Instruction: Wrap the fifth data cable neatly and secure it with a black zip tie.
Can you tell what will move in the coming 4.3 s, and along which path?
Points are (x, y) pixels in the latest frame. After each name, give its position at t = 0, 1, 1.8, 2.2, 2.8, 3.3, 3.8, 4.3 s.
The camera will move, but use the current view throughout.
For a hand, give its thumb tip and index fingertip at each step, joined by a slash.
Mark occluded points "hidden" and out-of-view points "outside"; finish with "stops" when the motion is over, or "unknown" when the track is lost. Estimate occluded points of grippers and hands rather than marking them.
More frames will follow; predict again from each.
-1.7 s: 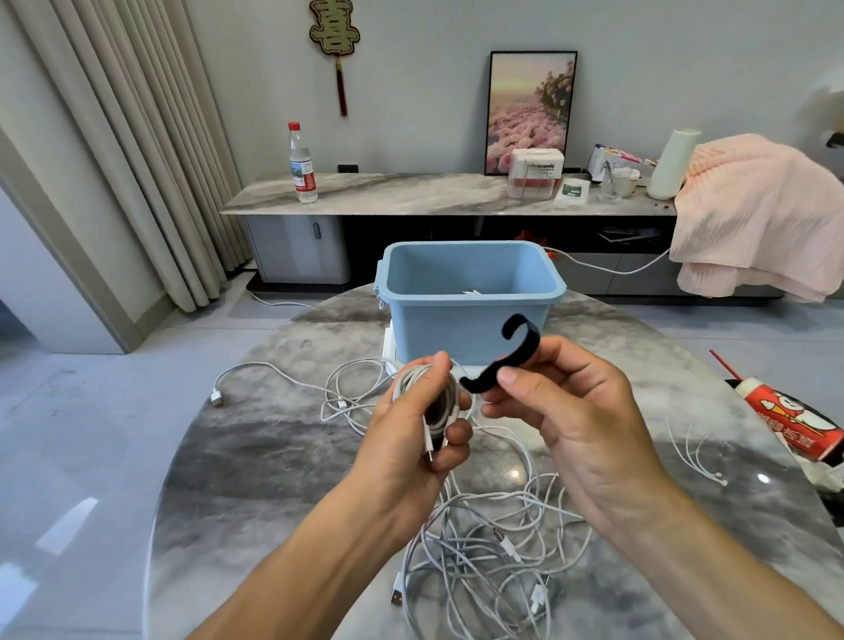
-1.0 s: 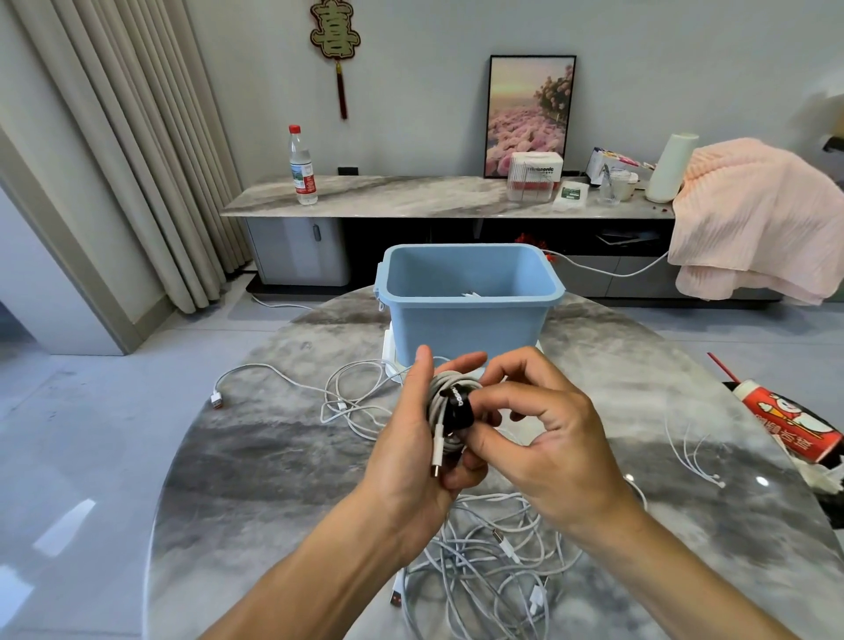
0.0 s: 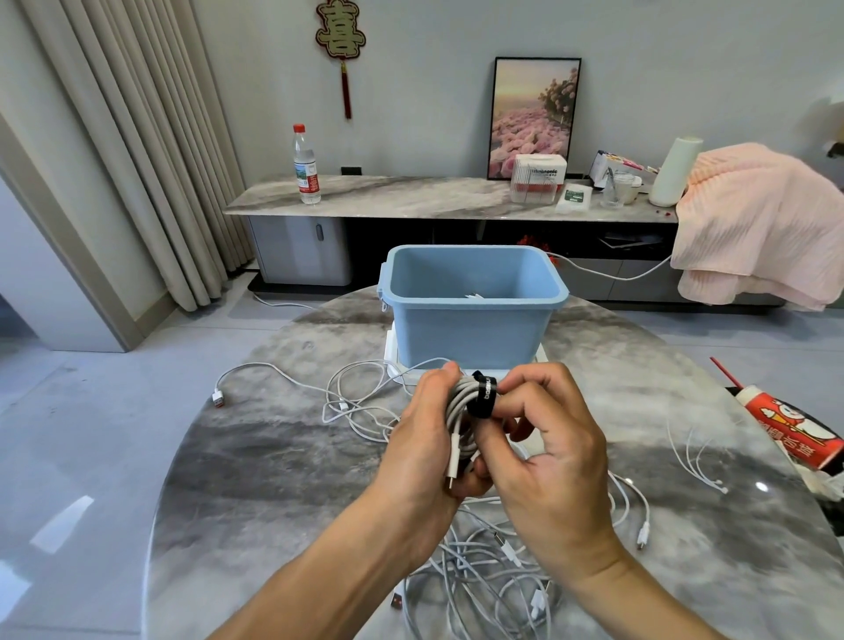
coiled white data cable: (462, 416) (484, 416) (470, 403) (473, 411) (483, 415) (489, 424) (495, 414) (481, 419)
black cable tie strap: (483, 395) (520, 377) (526, 363) (514, 383) (516, 380) (527, 375) (531, 391) (508, 393)
left hand: (460, 367)/(493, 396) (494, 368)/(502, 389) (517, 389)/(503, 376) (494, 369)/(493, 375) (505, 378)/(504, 380) (517, 394)/(505, 387) (544, 422)/(515, 380) (541, 436)/(510, 358)
right hand: (484, 413)/(490, 420) (505, 393)/(489, 389) (518, 363)/(523, 380) (525, 369)/(533, 369) (518, 354)/(519, 374) (516, 352)/(532, 373) (519, 360)/(526, 344) (504, 379)/(502, 389)

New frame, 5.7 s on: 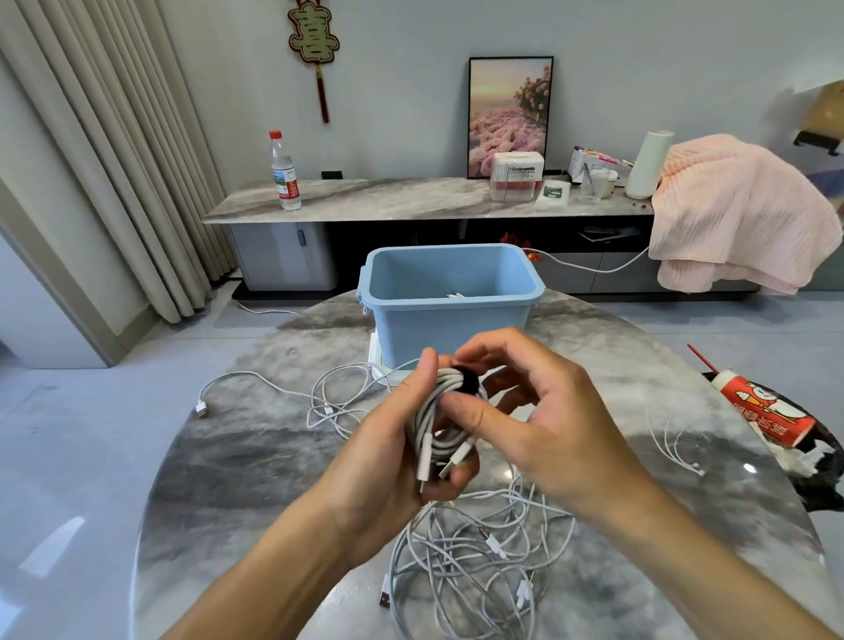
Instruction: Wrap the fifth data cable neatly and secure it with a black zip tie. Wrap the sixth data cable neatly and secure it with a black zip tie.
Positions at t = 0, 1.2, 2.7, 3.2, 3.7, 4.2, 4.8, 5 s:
coiled white data cable: (442, 422) (402, 297) (402, 297) (402, 297) hidden hidden hidden hidden
long white data cable: hidden (453, 530) (465, 435) (400, 330) (473, 359) (429, 330) (433, 365) (442, 374)
left hand: (444, 355)/(500, 384) (361, 352)/(377, 366) (450, 485)/(455, 455) (450, 487)/(456, 466) (482, 415)/(484, 438) (379, 323)/(401, 334) (438, 358)/(449, 395) (442, 365)/(470, 398)
right hand: (442, 401)/(451, 372) (475, 409)/(477, 409) (463, 401)/(468, 391) (539, 216)/(534, 221) (479, 370)/(484, 368) (460, 357)/(457, 382) (426, 392)/(438, 399) (467, 352)/(497, 362)

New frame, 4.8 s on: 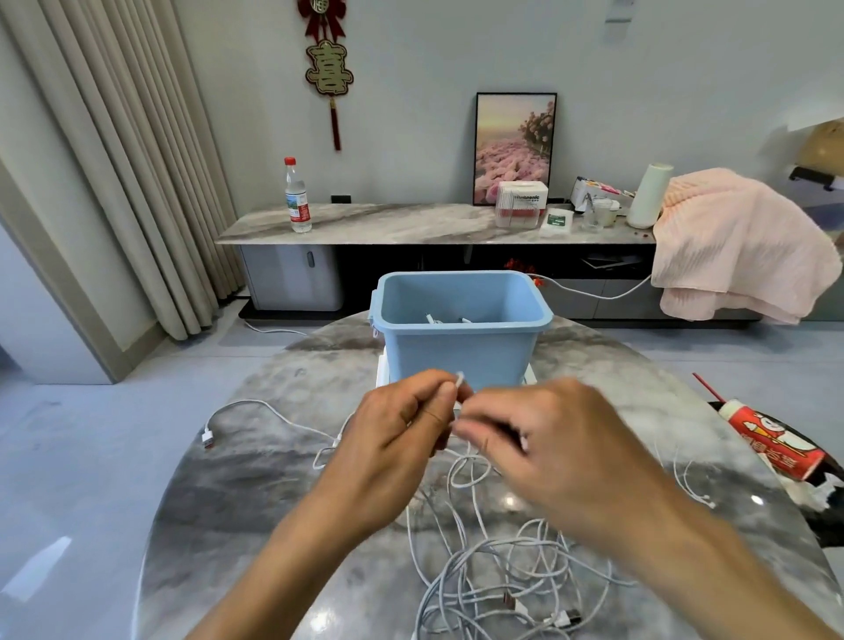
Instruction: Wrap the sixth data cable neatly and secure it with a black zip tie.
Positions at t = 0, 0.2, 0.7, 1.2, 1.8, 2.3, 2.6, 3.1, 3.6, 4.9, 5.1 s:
long white data cable: (458, 396) (468, 405) (433, 380) (450, 372) (429, 370) (470, 424) (428, 369) (430, 380) (373, 346) (435, 388) (464, 401)
left hand: (458, 387)/(469, 424) (464, 395)/(491, 429) (432, 385)/(450, 385) (420, 360)/(448, 360) (414, 357)/(437, 348) (456, 413)/(467, 450) (395, 341)/(418, 357) (435, 381)/(444, 406) (338, 321)/(361, 330) (424, 365)/(444, 397) (452, 391)/(472, 425)
right hand: (449, 421)/(459, 428) (489, 383)/(516, 392) (440, 442)/(449, 467) (481, 394)/(473, 416) (460, 411)/(454, 437) (489, 399)/(544, 414) (486, 398)/(481, 434) (454, 428)/(465, 432) (520, 453)/(526, 450) (536, 361)/(486, 418) (514, 374)/(505, 413)

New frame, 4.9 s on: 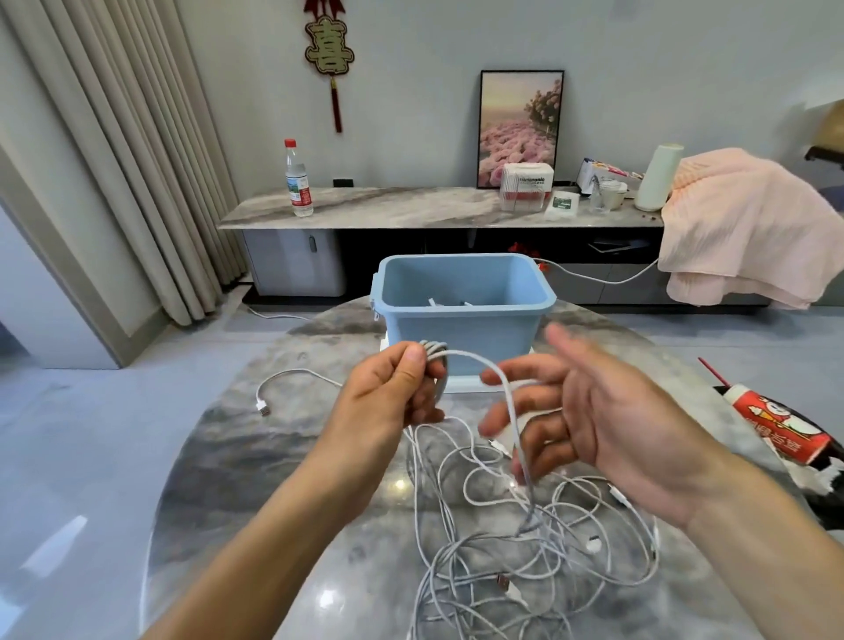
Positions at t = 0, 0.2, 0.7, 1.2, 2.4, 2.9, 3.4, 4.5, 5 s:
long white data cable: (433, 366) (460, 379) (425, 366) (491, 398) (284, 294) (243, 291) (411, 329) (441, 344) (463, 372)
left hand: (422, 344)/(442, 376) (450, 370)/(470, 404) (427, 358)/(447, 337) (482, 394)/(474, 434) (248, 279)/(261, 295) (210, 282)/(218, 294) (374, 300)/(401, 331) (447, 353)/(468, 323) (450, 362)/(463, 390)
right hand: (535, 339)/(485, 397) (513, 352)/(503, 391) (450, 434)/(428, 424) (473, 425)/(517, 420) (551, 364)/(509, 343) (589, 402)/(584, 414) (463, 390)/(459, 340) (465, 380)/(444, 379) (464, 385)/(481, 396)

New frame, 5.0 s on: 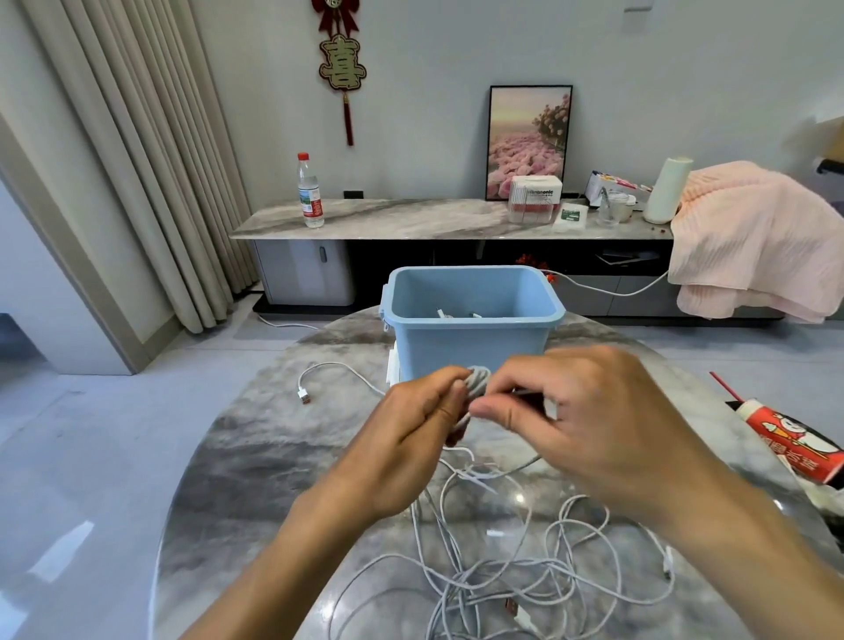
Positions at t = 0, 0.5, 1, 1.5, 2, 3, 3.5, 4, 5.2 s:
long white data cable: (475, 385) (502, 386) (440, 352) (480, 372) (471, 363) (486, 383) (412, 343) (458, 367) (397, 349)
left hand: (462, 375)/(474, 402) (482, 386)/(500, 434) (433, 358)/(465, 331) (465, 398)/(488, 407) (442, 359)/(495, 357) (467, 381)/(511, 392) (406, 346)/(434, 324) (447, 374)/(458, 401) (391, 344)/(418, 325)
right hand: (476, 399)/(493, 410) (524, 353)/(536, 363) (466, 411)/(448, 377) (506, 376)/(514, 386) (539, 351)/(523, 370) (522, 352)/(513, 355) (447, 427)/(417, 426) (481, 393)/(498, 429) (409, 502)/(409, 505)

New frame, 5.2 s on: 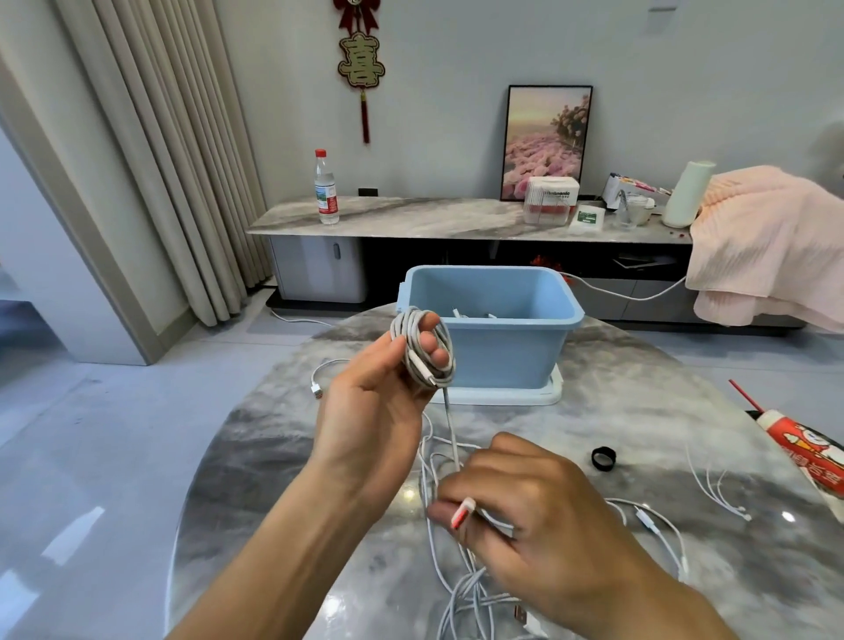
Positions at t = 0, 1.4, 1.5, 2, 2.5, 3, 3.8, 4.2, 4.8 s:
long white data cable: (423, 347) (496, 421) (491, 417) (490, 422) (487, 428) (486, 444) (475, 442) (460, 425) (465, 412)
black cable tie strap: (603, 458) (603, 458) (603, 458) (603, 458) (603, 458) (595, 449) (589, 443) (525, 386) (530, 408)
left hand: (417, 342)/(443, 324) (496, 394)/(517, 411) (489, 389)/(509, 407) (478, 391)/(512, 400) (509, 428)/(522, 377) (506, 461)/(519, 412) (493, 453)/(502, 417) (498, 424)/(485, 398) (517, 435)/(494, 385)
right hand: (433, 502)/(433, 505) (536, 395)/(498, 389) (530, 395)/(494, 385) (507, 390)/(480, 391) (510, 399)/(475, 401) (509, 431)/(494, 415) (581, 446)/(584, 449) (527, 381)/(514, 399) (526, 418)/(502, 415)

